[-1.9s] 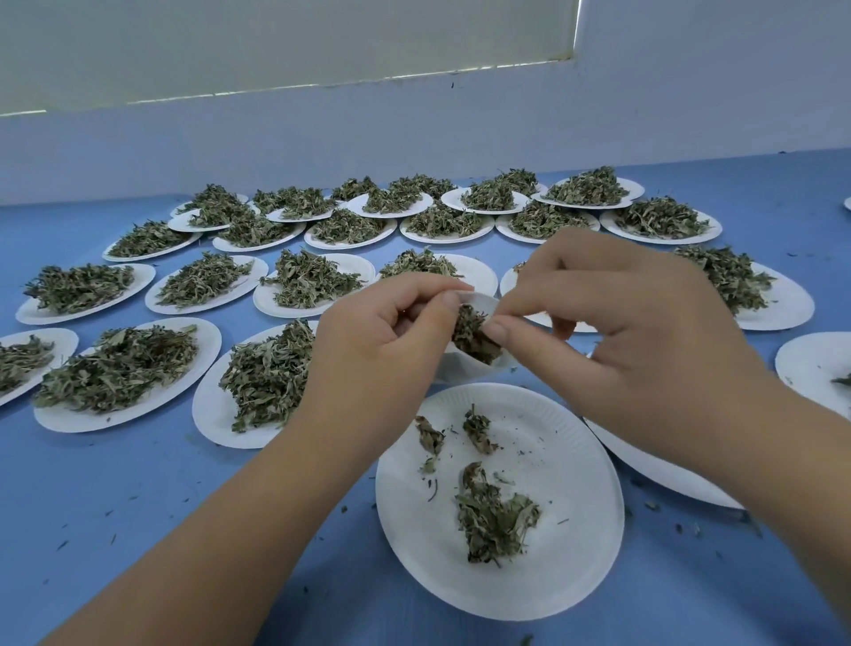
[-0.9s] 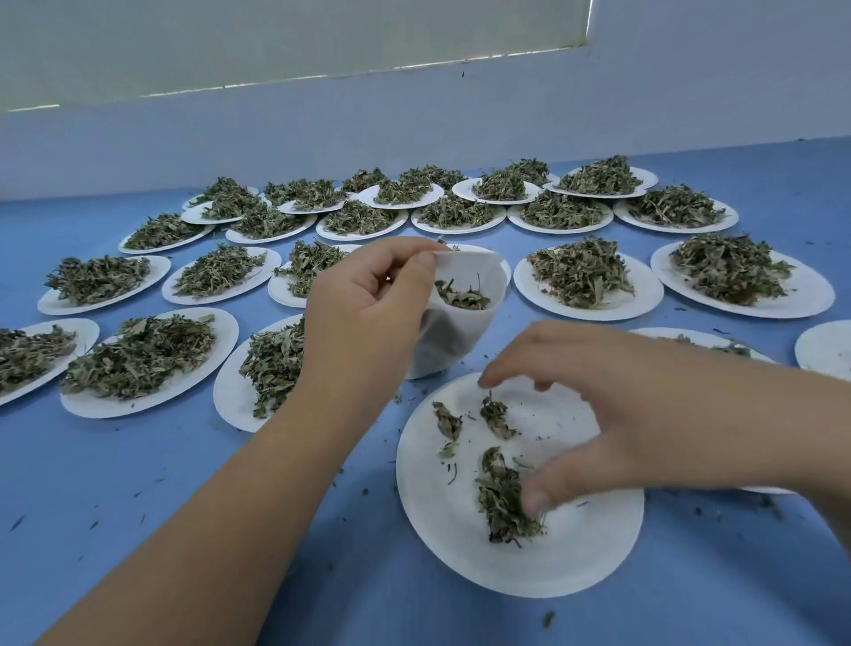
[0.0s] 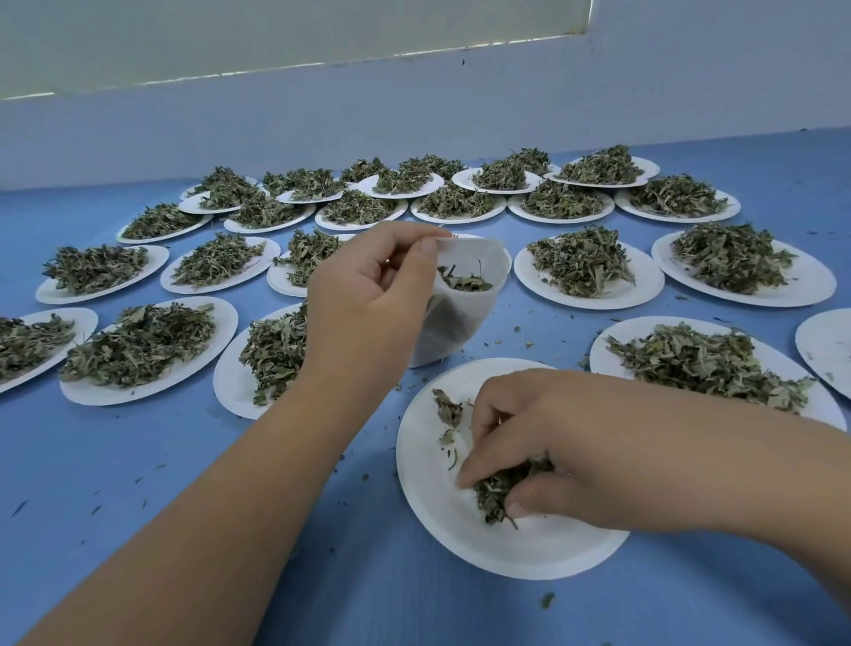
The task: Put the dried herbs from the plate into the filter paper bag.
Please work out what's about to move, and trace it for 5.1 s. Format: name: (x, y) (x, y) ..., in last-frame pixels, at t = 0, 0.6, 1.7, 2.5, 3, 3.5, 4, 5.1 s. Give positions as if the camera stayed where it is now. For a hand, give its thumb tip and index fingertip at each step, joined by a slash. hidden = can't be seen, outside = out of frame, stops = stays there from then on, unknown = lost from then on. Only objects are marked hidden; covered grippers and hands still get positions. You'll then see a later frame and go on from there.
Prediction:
white filter paper bag: (457, 301) (468, 306) (508, 347) (508, 346) (514, 351) (498, 331) (494, 342) (469, 303)
clump of dried herbs: (503, 485) (498, 471) (534, 313) (521, 321) (524, 323) (506, 305) hidden (480, 283)
small dried herb piece: (448, 408) (448, 408) (448, 408) (448, 408) (448, 408) (448, 408) (448, 408) (469, 430)
left hand: (422, 240)/(452, 237) (435, 247)/(464, 242) (496, 289)/(527, 288) (495, 285)/(525, 290) (503, 289)/(540, 295) (487, 270)/(519, 273) (490, 273)/(521, 270) (444, 242)/(470, 240)
right hand: (484, 507)/(426, 481) (485, 479)/(468, 480) (512, 320)/(504, 307) (518, 311)/(507, 306) (509, 316)/(499, 307) (526, 313)/(508, 315) (554, 315)/(488, 329) (467, 426)/(446, 437)

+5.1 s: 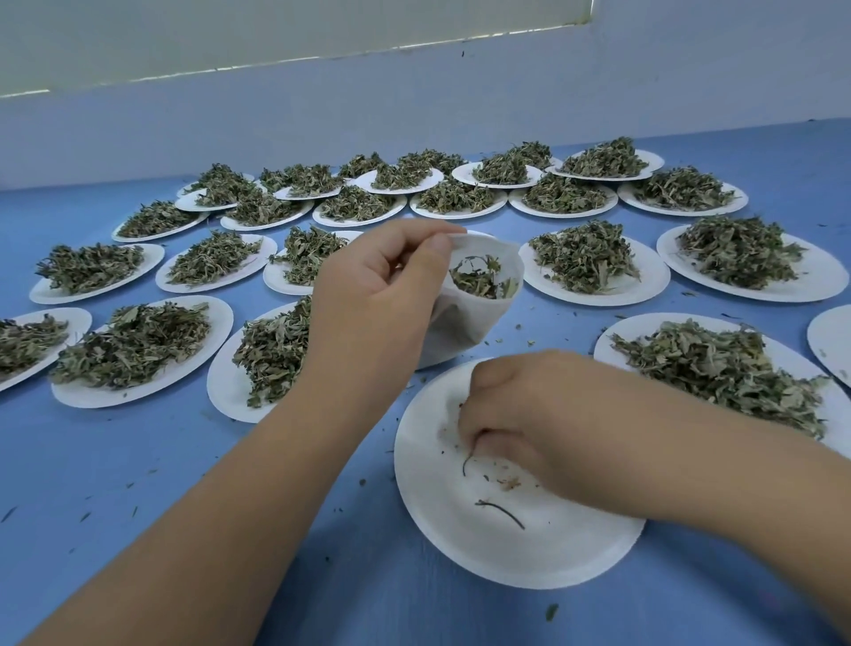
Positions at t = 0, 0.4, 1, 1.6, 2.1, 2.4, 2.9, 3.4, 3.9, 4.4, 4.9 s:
white filter paper bag: (468, 301) (478, 302) (475, 305) (521, 334) (511, 324) (531, 319) (557, 357) (540, 333) (495, 269) (589, 192) (313, 191)
left hand: (441, 238)/(469, 235) (443, 238)/(474, 238) (443, 241)/(470, 241) (495, 273)/(530, 272) (485, 266)/(520, 266) (501, 276)/(534, 277) (525, 292)/(558, 287) (522, 282)/(558, 281) (441, 246)/(474, 236) (415, 284)/(459, 245) (310, 349)/(271, 246)
right hand: (466, 428)/(445, 440) (525, 378)/(513, 394) (526, 393)/(523, 416) (534, 306)/(521, 310) (536, 320)/(503, 304) (520, 349)/(494, 273) (507, 315)/(502, 314) (505, 308)/(494, 307) (476, 345)/(469, 323) (540, 268)/(538, 290) (391, 271)/(373, 280)

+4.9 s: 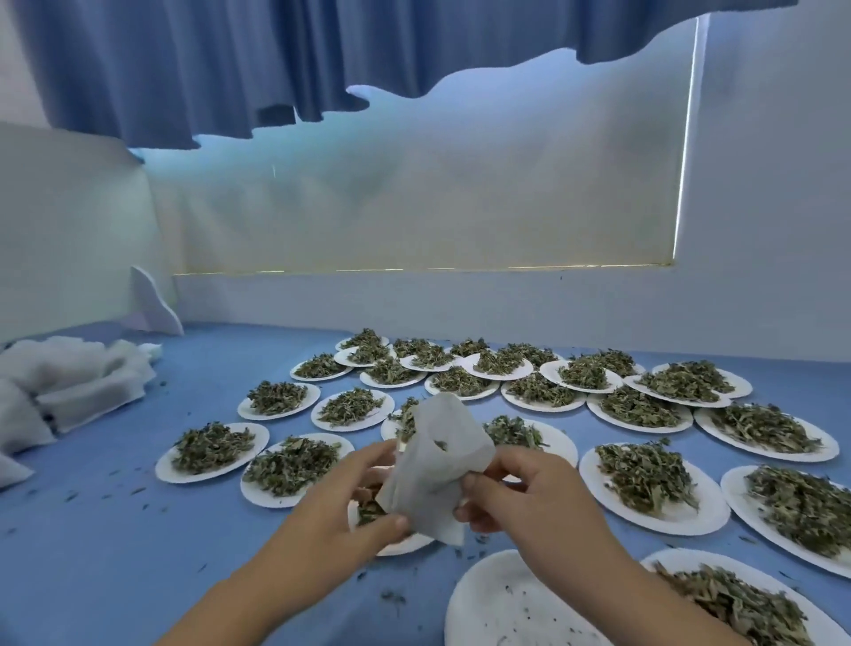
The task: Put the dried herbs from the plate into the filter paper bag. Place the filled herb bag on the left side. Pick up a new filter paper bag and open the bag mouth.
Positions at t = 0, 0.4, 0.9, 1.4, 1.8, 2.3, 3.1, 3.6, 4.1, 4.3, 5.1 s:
white filter paper bag: (435, 469) (112, 471) outside outside outside outside hidden hidden hidden hidden hidden
white paper plate: (521, 617) (521, 617) (521, 617) (521, 617) (521, 617) (521, 617) (521, 617) outside (764, 564) outside outside
left hand: (409, 511)/(402, 440) (167, 536)/(181, 486) (2, 490)/outside (35, 444)/(24, 460) (12, 456)/(20, 442) (136, 456)/(150, 456) (563, 589)/(576, 571) (520, 568)/(525, 544) (643, 447)/(665, 449) (653, 469)/(671, 475) (653, 513)/(667, 519)
right hand: (466, 475)/(453, 484) (199, 471)/(181, 480) (108, 507)/(89, 516) (127, 490)/(111, 496) (125, 487)/(111, 493) (214, 438)/(199, 442) (722, 617)/(704, 627) outside outside outside outside

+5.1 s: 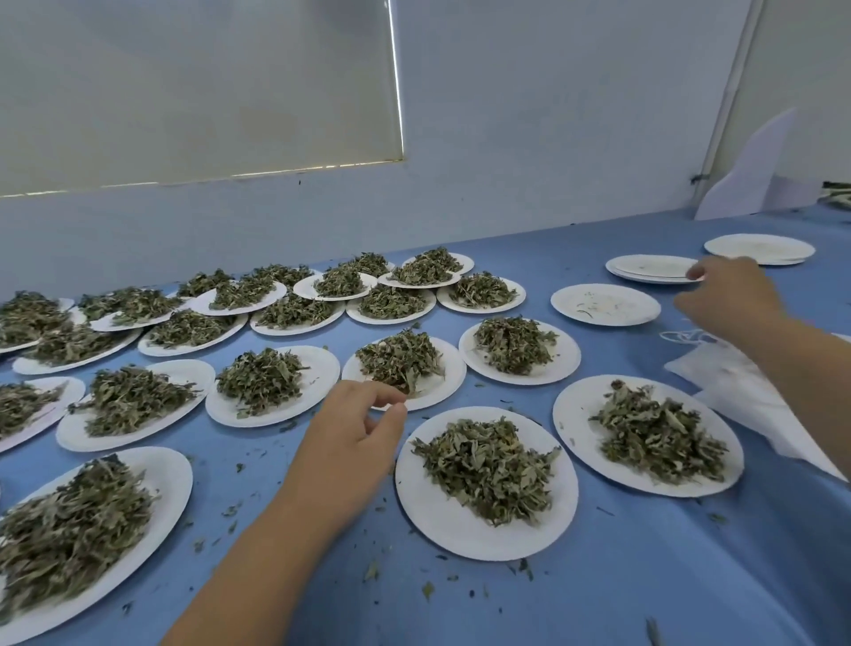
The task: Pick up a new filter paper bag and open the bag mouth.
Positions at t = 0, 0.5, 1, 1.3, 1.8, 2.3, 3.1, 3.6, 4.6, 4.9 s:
white filter paper bag: hidden (795, 374) (795, 374) (808, 376) (797, 373) (801, 352) (700, 276) (516, 313) (366, 406) (353, 435)
paper plate heaped with dried herbs: (487, 480) (487, 480) (487, 480) (487, 480) (487, 480) (487, 480) (480, 480) (394, 542) (407, 604) (407, 604)
left hand: (401, 397)/(413, 398) (401, 408)/(414, 407) (404, 416)/(417, 418) (403, 420)/(418, 425) (404, 421)/(420, 426) (386, 421)/(397, 429) (393, 469)/(357, 464) (303, 514)/(267, 538) (320, 355)/(336, 378) (315, 377)/(335, 391)
right hand: (686, 298)/(693, 281) (770, 346)/(798, 361) (835, 371)/(836, 383) (814, 361)/(824, 373) (799, 343)/(815, 367) (808, 302)/(833, 337) (737, 208)/(740, 215) (532, 235)/(539, 250) (369, 347)/(369, 363) (376, 377)/(344, 391)

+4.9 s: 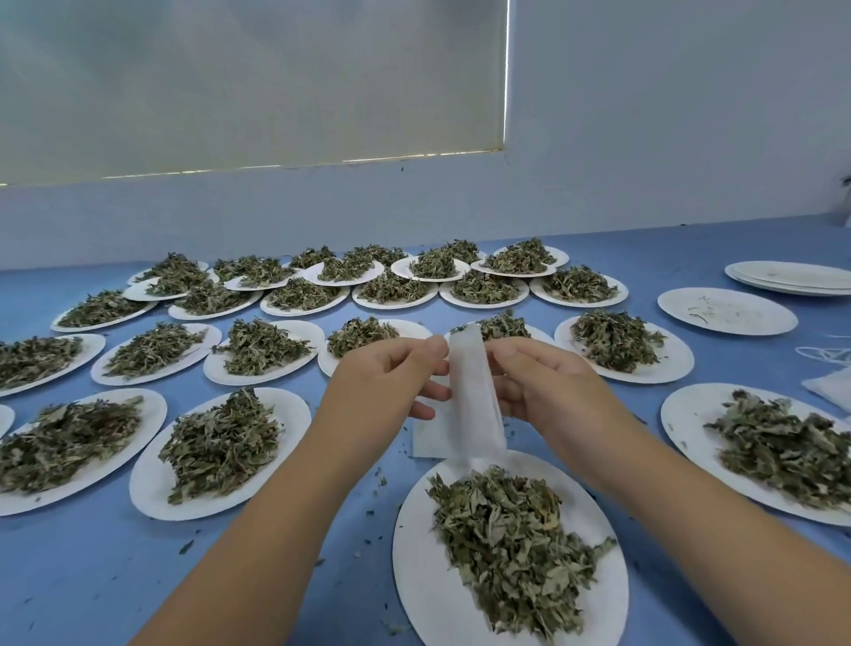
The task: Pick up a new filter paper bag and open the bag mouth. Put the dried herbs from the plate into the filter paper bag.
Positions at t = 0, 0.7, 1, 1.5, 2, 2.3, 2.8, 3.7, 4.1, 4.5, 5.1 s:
white filter paper bag: (463, 400) (455, 402) (447, 396) (444, 396) (421, 392) (435, 385) (443, 381) (432, 374) (425, 371) (443, 383) (440, 386)
clump of dried herbs: hidden hidden hidden hidden hidden hidden hidden (483, 498) (482, 501) (484, 488) (493, 469)
left hand: (435, 340)/(451, 356) (447, 365)/(451, 349) (429, 355)/(429, 358) (424, 364)/(425, 331) (408, 340)/(401, 345) (416, 347)/(413, 378) (445, 367)/(425, 380) (390, 347)/(408, 348) (380, 350)/(390, 346) (406, 369)/(411, 365) (417, 372)/(412, 380)
right hand: (494, 346)/(462, 356) (462, 398)/(442, 370) (471, 399)/(457, 384) (472, 379)/(462, 380) (438, 337)/(420, 335) (453, 338)/(482, 337) (474, 357)/(464, 336) (463, 433)/(484, 413) (467, 547)/(422, 493) (461, 501)/(443, 491) (474, 480)/(453, 466)

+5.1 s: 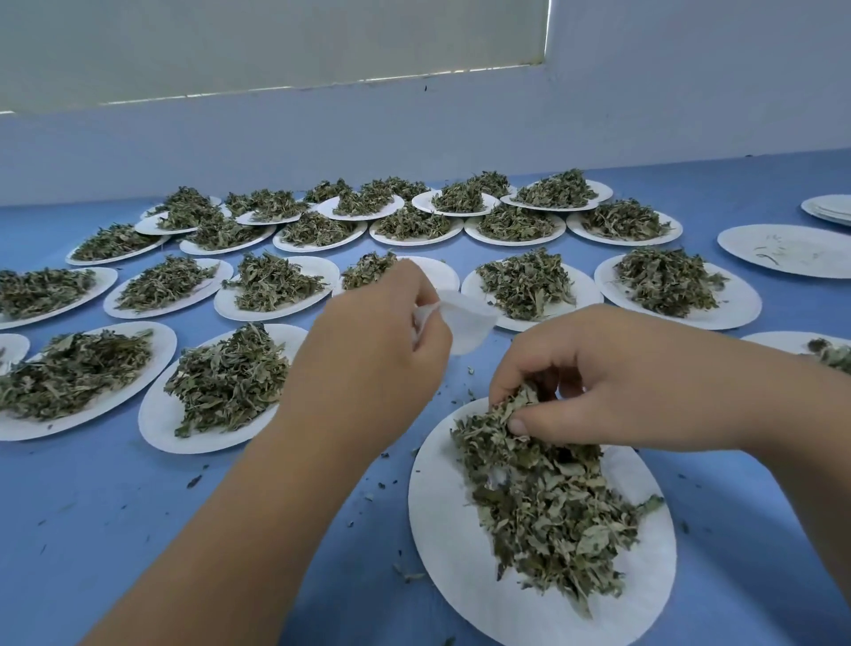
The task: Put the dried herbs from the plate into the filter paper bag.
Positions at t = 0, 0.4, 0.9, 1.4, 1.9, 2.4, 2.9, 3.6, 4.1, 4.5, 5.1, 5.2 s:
white filter paper bag: (465, 321) (481, 348) (480, 357) (468, 350) (468, 352) hidden hidden hidden hidden (495, 334) (489, 343) (489, 351)
clump of dried herbs: (525, 416) (536, 380) (524, 378) (516, 386) (513, 399) (490, 389) (508, 368) (507, 372) (501, 366) (495, 348) stops
left hand: (438, 304)/(433, 313) (463, 332)/(458, 349) (495, 333)/(490, 369) (488, 335)/(480, 369) (486, 333)/(482, 365) (480, 328)/(457, 373) (478, 324)/(443, 372) (482, 321)/(458, 370) (480, 319)/(496, 358) (464, 299)/(500, 326) (471, 304)/(498, 334) (477, 308)/(508, 336)
right hand: (504, 426)/(479, 410) (528, 370)/(513, 370) (498, 357)/(497, 337) (483, 360)/(496, 355) (485, 359)/(501, 373) (474, 440)/(480, 352) (497, 384)/(492, 357) (479, 357)/(476, 345) (474, 356)/(478, 355) (504, 304)/(495, 318) (489, 349)/(491, 330) (487, 350)/(482, 342)

